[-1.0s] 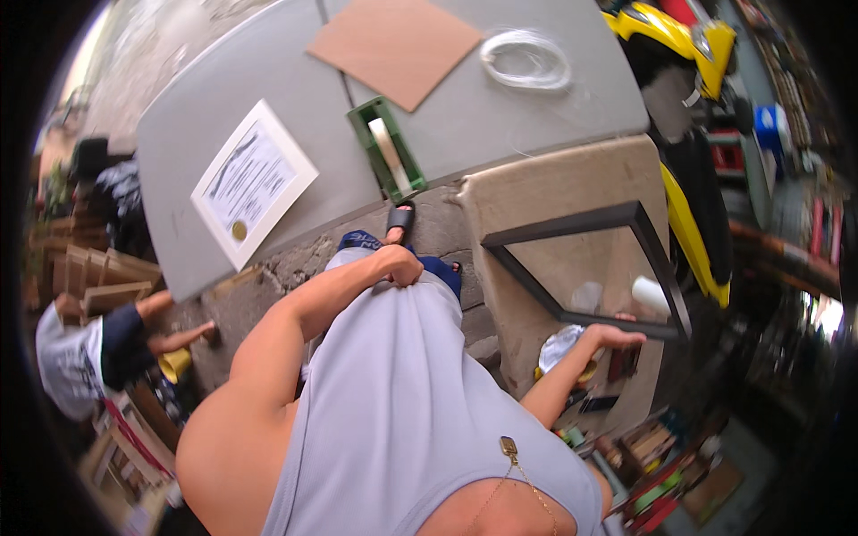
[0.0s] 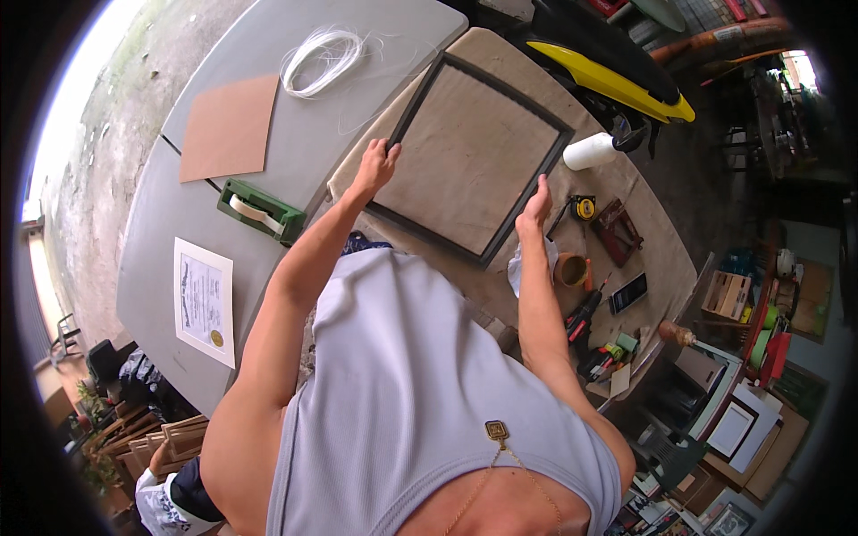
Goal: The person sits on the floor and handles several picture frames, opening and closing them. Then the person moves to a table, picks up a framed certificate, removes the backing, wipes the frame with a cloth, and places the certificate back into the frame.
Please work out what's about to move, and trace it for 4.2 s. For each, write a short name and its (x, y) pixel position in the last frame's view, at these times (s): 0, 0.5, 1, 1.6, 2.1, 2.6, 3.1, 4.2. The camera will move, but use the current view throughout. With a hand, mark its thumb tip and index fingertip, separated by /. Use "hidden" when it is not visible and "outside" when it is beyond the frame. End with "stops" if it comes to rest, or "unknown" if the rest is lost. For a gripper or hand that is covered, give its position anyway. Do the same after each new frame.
black picture frame with glass: (464, 158) (457, 172) (445, 174) stops
certificate in white mat: (204, 300) (204, 300) (204, 300) (216, 294) (183, 309) (171, 315) (192, 304) (114, 373)
left hand: (399, 145)/(390, 145) (396, 148)/(388, 145) (368, 258)/(362, 234) (205, 327)/(216, 343) (181, 360)/(191, 350) (165, 370)/(167, 352) (170, 352)/(181, 339) (125, 439)/(119, 407)
right hand: (544, 177)/(531, 180) (511, 193)/(517, 210) (504, 180)/(514, 178) (194, 253)/(211, 225) (166, 256)/(186, 243) (164, 259)/(177, 253) (190, 236)/(198, 241) (100, 313)/(87, 288)

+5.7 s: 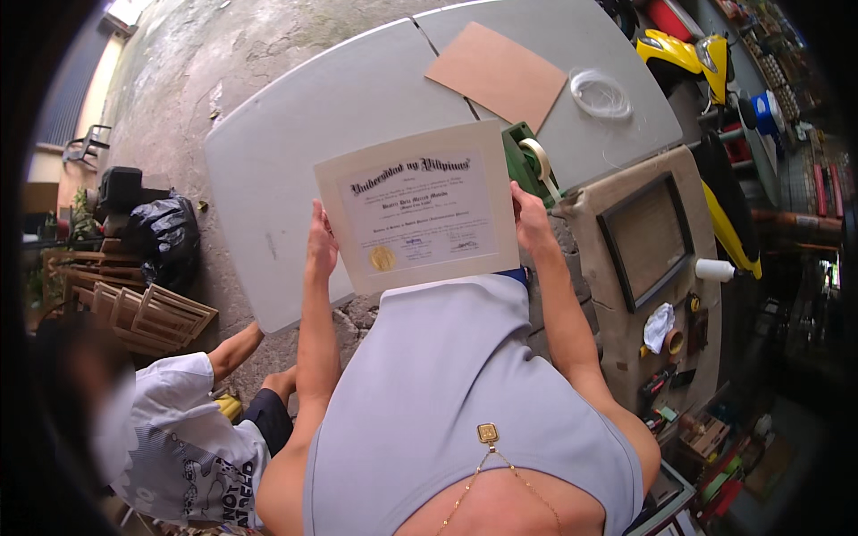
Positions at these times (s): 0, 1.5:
certificate in white mat: (417, 206) (428, 221)
left hand: (317, 202)/(342, 200) (340, 212)/(354, 215)
right hand: (516, 182)/(498, 187) (517, 205)/(501, 208)

